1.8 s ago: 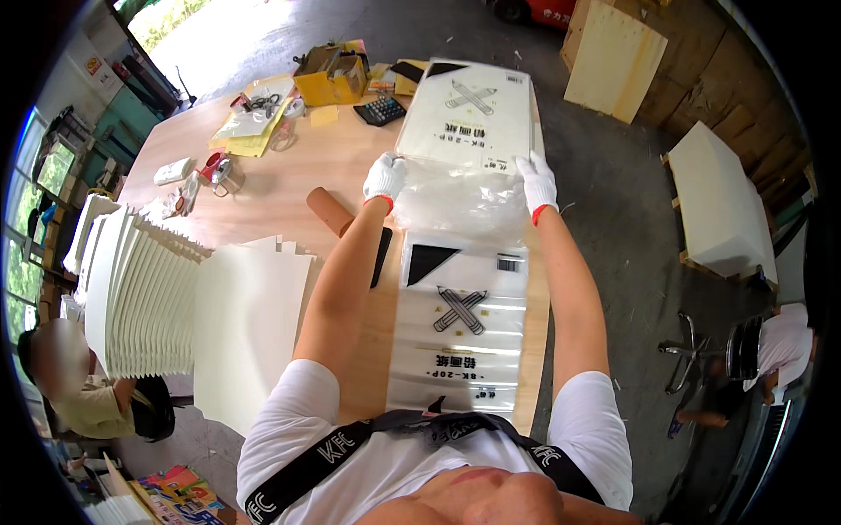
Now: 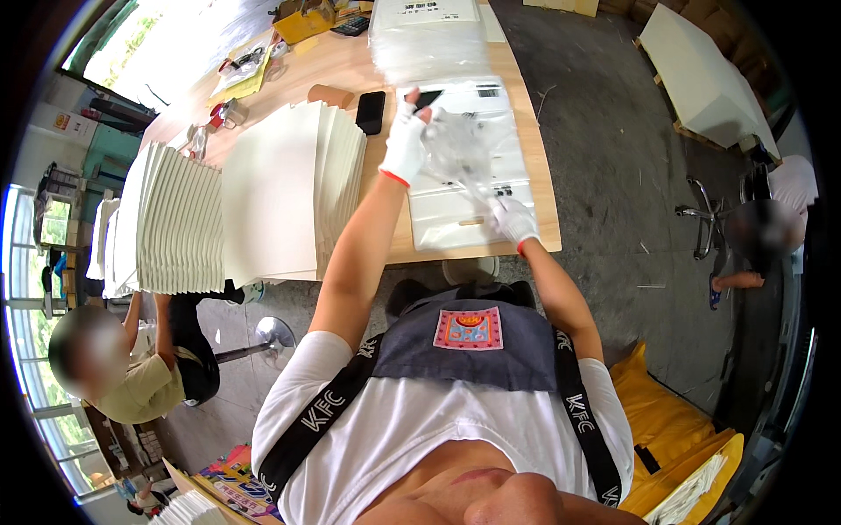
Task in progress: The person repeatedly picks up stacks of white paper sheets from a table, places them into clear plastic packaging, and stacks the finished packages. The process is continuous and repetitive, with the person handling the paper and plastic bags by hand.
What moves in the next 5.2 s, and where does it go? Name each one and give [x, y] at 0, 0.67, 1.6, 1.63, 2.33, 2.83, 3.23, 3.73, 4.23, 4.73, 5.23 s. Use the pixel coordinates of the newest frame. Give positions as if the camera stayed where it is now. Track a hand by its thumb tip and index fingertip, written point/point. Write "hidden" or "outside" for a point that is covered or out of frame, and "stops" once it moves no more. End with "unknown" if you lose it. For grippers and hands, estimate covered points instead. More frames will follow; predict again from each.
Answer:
clear printed plastic bag: [459, 151] [445, 140] [451, 156] [451, 156] [451, 156] [451, 156] [451, 156] [437, 135] [451, 144] [453, 166] [449, 197]
bundle of white paper sheets: [272, 194] [272, 194] [275, 201] [276, 200] [334, 244] [343, 223] [554, 165] [508, 205] [477, 169] [467, 204] [455, 226]
left hand: [435, 117]/[430, 95] [453, 175]/[450, 140] [328, 289]/[323, 283] [327, 289]/[323, 283] [293, 307]/[308, 294] [369, 319]/[327, 274] [469, 208]/[445, 161] [479, 166]/[491, 140] [510, 208]/[520, 201] [473, 228]/[483, 222] [400, 264]/[394, 266]
right hand: [488, 198]/[492, 218] [473, 183]/[464, 178] [316, 251]/[336, 267] [315, 251]/[334, 267] [392, 278]/[407, 286] [354, 256]/[347, 218] [533, 248]/[537, 231] [542, 263]/[547, 255] [490, 211]/[493, 197] [509, 200]/[516, 178] [515, 259]/[524, 262]

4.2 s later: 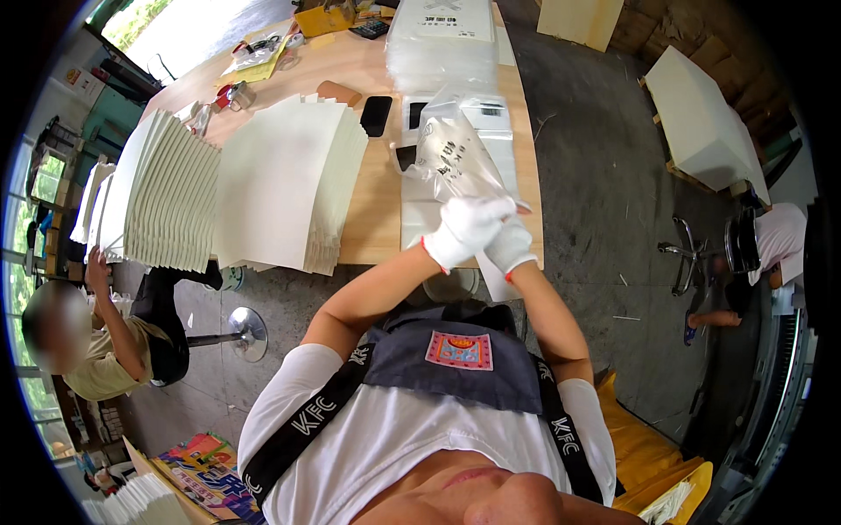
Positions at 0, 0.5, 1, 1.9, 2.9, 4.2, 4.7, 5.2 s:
clear printed plastic bag: [449, 155] [448, 177] [441, 207] [441, 209] outside [440, 30] stops
bundle of white paper sheets: [470, 184] [455, 216] [440, 234] [439, 206] outside hidden hidden hidden
clear printed plastic bag: hidden hidden hidden [456, 113] [456, 113] [460, 174] [466, 169] [461, 163]
left hand: [500, 220]/[511, 215] [461, 238]/[471, 233] [385, 265]/[379, 267] [403, 273]/[400, 273] [377, 7]/[377, 15] [458, 226]/[454, 229] [446, 131]/[447, 109] [469, 166]/[475, 145]
right hand: [479, 224]/[483, 211] [498, 216]/[507, 196] [497, 273]/[506, 277] [502, 269]/[498, 280] [485, 16]/[482, 17] [497, 255]/[495, 247] [482, 225]/[484, 228] [455, 201]/[455, 187]

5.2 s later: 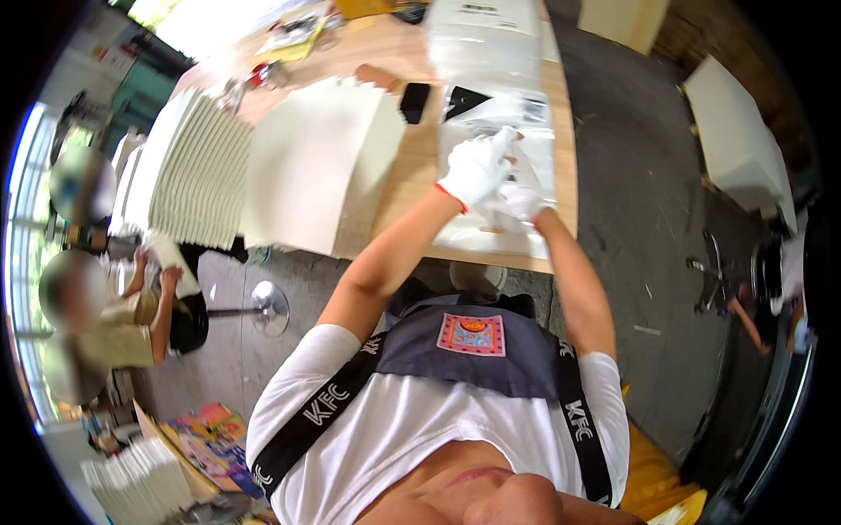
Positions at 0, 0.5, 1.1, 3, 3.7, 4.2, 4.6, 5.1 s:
clear printed plastic bag: [499, 160] [473, 165] [473, 165] [523, 152] [485, 196] [476, 232] [479, 199] [486, 199]
bundle of white paper sheets: [305, 164] [305, 164] [347, 200] [526, 192] [485, 215] [475, 232] [479, 191] [488, 192]
left hand: [507, 165]/[514, 144] [332, 260]/[323, 236] [383, 309]/[379, 303] [520, 231]/[536, 233] [445, 270]/[450, 260] [417, 300]/[406, 300] [383, 288]/[378, 285] [461, 310]/[466, 315]
right hand: [490, 198]/[490, 183] [439, 233]/[438, 244] [385, 209]/[369, 192] [535, 234]/[532, 217] [535, 265]/[546, 279] [538, 284]/[536, 301] [515, 238]/[512, 231] [527, 228]/[523, 224]

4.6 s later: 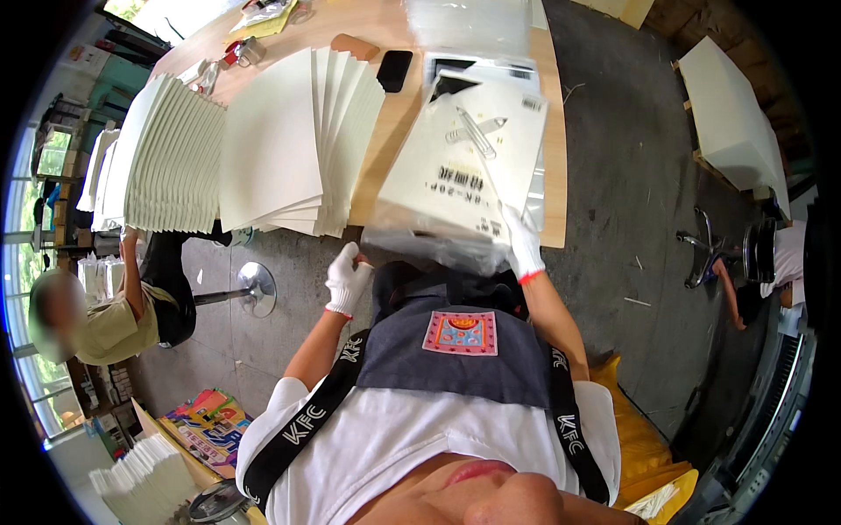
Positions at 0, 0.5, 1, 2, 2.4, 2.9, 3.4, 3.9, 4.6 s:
clear printed plastic bag: [467, 168] [475, 167] [482, 169] outside stops
bundle of white paper sheets: [467, 160] [476, 161] [482, 163] outside outside stops
clear printed plastic bag: [484, 71] [484, 71] [484, 71] [484, 71] [484, 71] [484, 71] [484, 71] [485, 138] [471, 128]
left hand: [367, 262]/[362, 260] [448, 284]/[454, 289] [415, 221]/[419, 226] outside [410, 77]/[394, 60] [424, 74]/[399, 58] [472, 211]/[471, 199] [476, 198]/[475, 199] [496, 128]/[512, 113]
right hand: [505, 209]/[501, 201] [517, 199]/[513, 195] [535, 240]/[524, 251] outside [513, 3]/[523, 4] [526, 117]/[519, 113] [516, 189]/[511, 182] [521, 235]/[515, 227] [486, 169]/[492, 173]

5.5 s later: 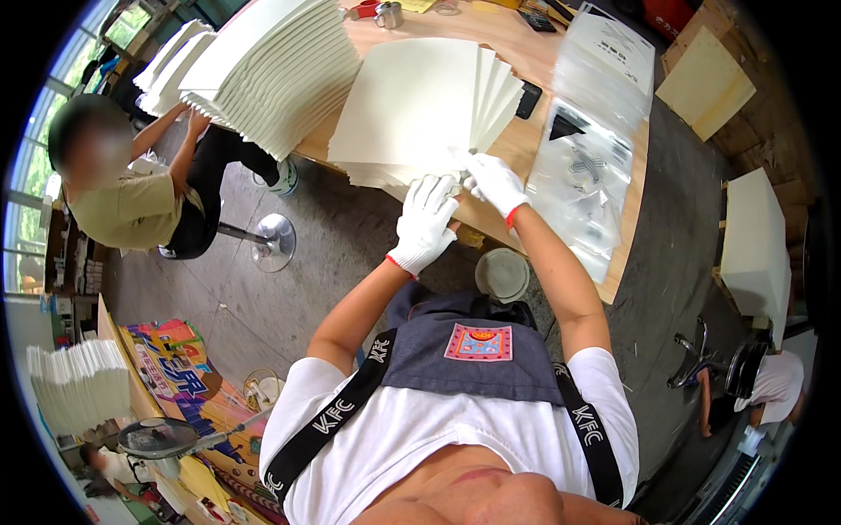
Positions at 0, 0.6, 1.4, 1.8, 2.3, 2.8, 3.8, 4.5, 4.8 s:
clear printed plastic bag: [581, 190] [581, 190] [581, 190] [576, 176] [580, 179] [580, 179] [549, 246] [550, 227] [566, 226]
bundle of white paper sheets: [407, 105] [436, 185] [653, 256] [592, 246] [584, 247] [577, 217] [549, 251] [553, 223] [569, 221]
left hand: [454, 228]/[459, 199] [364, 209]/[380, 213] [580, 215]/[587, 179] [607, 191]/[623, 183] [560, 237]/[569, 238] [595, 263]/[609, 268] [473, 294]/[473, 290] [475, 257]/[470, 257] [557, 244]/[549, 246]
right hand: [457, 153]/[467, 179] [498, 248]/[496, 255] [618, 297]/[623, 288] [588, 308]/[598, 310] [590, 281]/[596, 289] [573, 263]/[578, 253] [547, 348]/[553, 352] [578, 315]/[566, 322] [567, 296]/[558, 293]

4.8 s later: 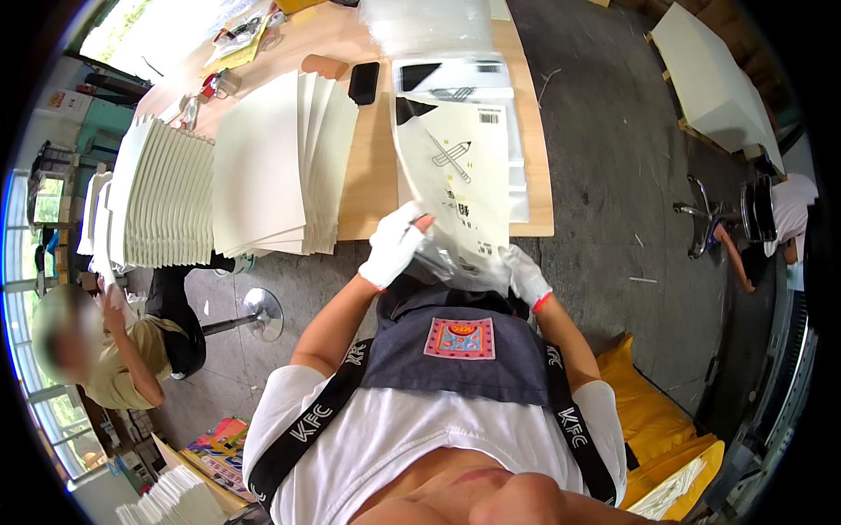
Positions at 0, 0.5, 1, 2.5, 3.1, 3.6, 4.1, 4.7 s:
clear printed plastic bag: [456, 184] outside outside outside stops
bundle of white paper sheets: [456, 177] outside outside outside stops
clear printed plastic bag: [457, 77] [457, 77] [457, 77] [455, 132] [457, 142] [438, 130] [413, 144] [413, 144]
bundle of white paper sheets: [258, 164] [258, 164] [258, 164] [258, 164] [258, 164] [258, 164] [260, 173] [313, 204]
left hand: [431, 220]/[429, 224] outside/[355, 13] outside [464, 184]/[460, 190] [453, 111]/[460, 97] [422, 149]/[416, 123] [320, 252]/[313, 247] [272, 280]/[292, 269]
right hand: [502, 248]/[492, 249] [525, 40]/[510, 32] outside [511, 221]/[505, 214] [492, 189]/[490, 183] [481, 167]/[481, 159] [299, 215]/[316, 228] [378, 231]/[384, 228]

